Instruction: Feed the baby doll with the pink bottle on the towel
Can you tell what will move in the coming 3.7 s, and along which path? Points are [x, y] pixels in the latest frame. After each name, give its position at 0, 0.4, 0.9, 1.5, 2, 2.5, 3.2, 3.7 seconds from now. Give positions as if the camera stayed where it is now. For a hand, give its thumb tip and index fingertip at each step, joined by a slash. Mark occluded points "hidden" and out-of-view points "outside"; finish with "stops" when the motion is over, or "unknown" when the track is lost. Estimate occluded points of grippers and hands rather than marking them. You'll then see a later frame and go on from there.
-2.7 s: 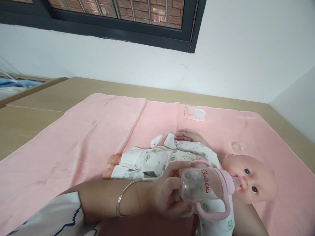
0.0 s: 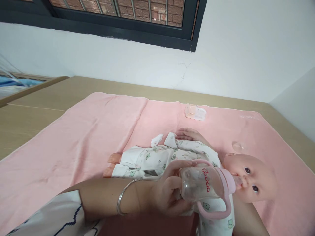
left hand: [195, 206]/[193, 190] [195, 205]/[193, 192] [194, 205]/[190, 190] [195, 208]/[192, 190] [196, 209]/[189, 188] [198, 210]/[187, 181] [197, 210]/[191, 185] [195, 214]/[186, 177]
right hand: [252, 187]/[195, 147] [247, 180]/[184, 140] [240, 190]/[193, 146] [212, 163]/[180, 137] [222, 175]/[196, 157] [252, 181]/[200, 147] [218, 177]/[190, 137] [214, 160]/[179, 136]

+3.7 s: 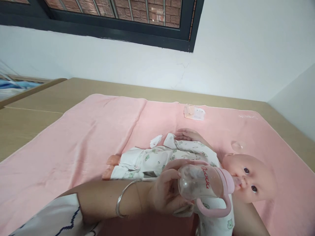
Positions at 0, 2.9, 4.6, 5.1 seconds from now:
left hand: [194, 215]/[184, 179] [193, 210]/[188, 187] [194, 208]/[189, 187] [193, 207]/[189, 188]

